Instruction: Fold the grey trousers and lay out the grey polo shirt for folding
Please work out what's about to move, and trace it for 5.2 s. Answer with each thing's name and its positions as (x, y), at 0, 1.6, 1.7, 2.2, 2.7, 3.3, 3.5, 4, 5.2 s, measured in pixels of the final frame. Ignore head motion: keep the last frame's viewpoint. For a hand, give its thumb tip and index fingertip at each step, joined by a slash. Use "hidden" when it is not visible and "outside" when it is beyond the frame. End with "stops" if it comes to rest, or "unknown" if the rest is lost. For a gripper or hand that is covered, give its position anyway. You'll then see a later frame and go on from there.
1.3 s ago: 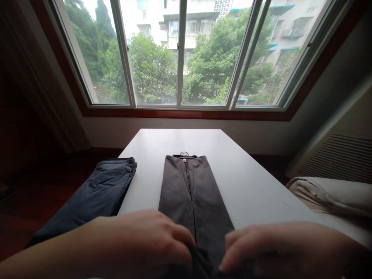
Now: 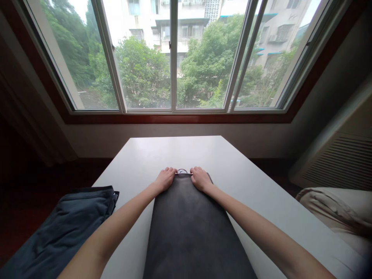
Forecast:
grey trousers: (189, 225) outside outside hidden (305, 257) stops
grey polo shirt: (61, 229) (61, 229) (61, 229) (61, 229) (61, 229) (61, 229) (61, 229) (61, 229) (29, 278)
left hand: (173, 175)/(176, 174) outside outside outside outside outside/(187, 255) outside/(186, 261) outside/(175, 276) (104, 203)/(101, 205)
right hand: (192, 175)/(191, 174) outside outside unknown

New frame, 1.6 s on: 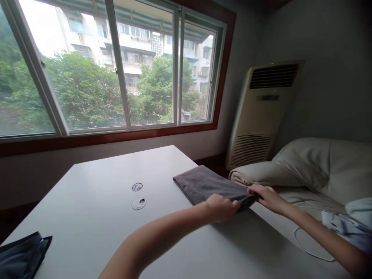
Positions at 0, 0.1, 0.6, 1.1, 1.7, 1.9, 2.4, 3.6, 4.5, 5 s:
grey trousers: (210, 186) (224, 194) (242, 217) (183, 204) stops
grey polo shirt: (19, 258) (19, 258) (19, 258) (19, 258) (19, 258) (19, 258) (19, 258) outside hidden outside
left hand: (239, 217)/(236, 207) (258, 235)/(255, 226) outside/(295, 274) outside/(233, 274) outside/(140, 259) outside/(138, 264) outside (26, 252)/(19, 259) outside (12, 220)/(13, 229)
right hand: (259, 199)/(250, 197) (275, 216)/(265, 211) unknown

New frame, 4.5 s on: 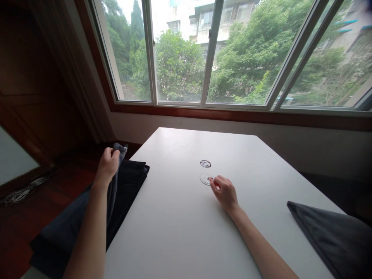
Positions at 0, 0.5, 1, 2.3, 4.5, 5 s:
grey polo shirt: (81, 213) (114, 208) (166, 204) (188, 225) (238, 263) (214, 177)
left hand: (118, 151)/(117, 154) (149, 149)/(148, 155) (230, 232)/(229, 231) (187, 177)/(184, 175) (187, 251)/(188, 247) (182, 172)/(177, 149)
right hand: (211, 180)/(217, 188) (197, 182)/(192, 195) unknown

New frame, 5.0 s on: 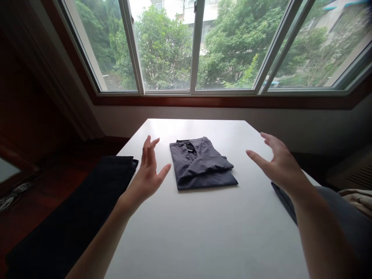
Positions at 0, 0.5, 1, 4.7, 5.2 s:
left hand: (167, 163)/(160, 139) (184, 185)/(187, 179) (191, 188)/(188, 167) unknown
right hand: (248, 150)/(260, 133) (224, 169)/(221, 167) (211, 163)/(210, 164) unknown

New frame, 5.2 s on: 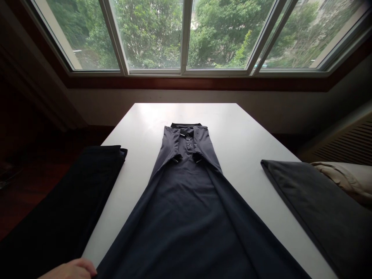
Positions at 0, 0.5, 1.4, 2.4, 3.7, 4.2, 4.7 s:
grey polo shirt: hidden (189, 206) (189, 188) (191, 182) (192, 179) (192, 180) (190, 176)

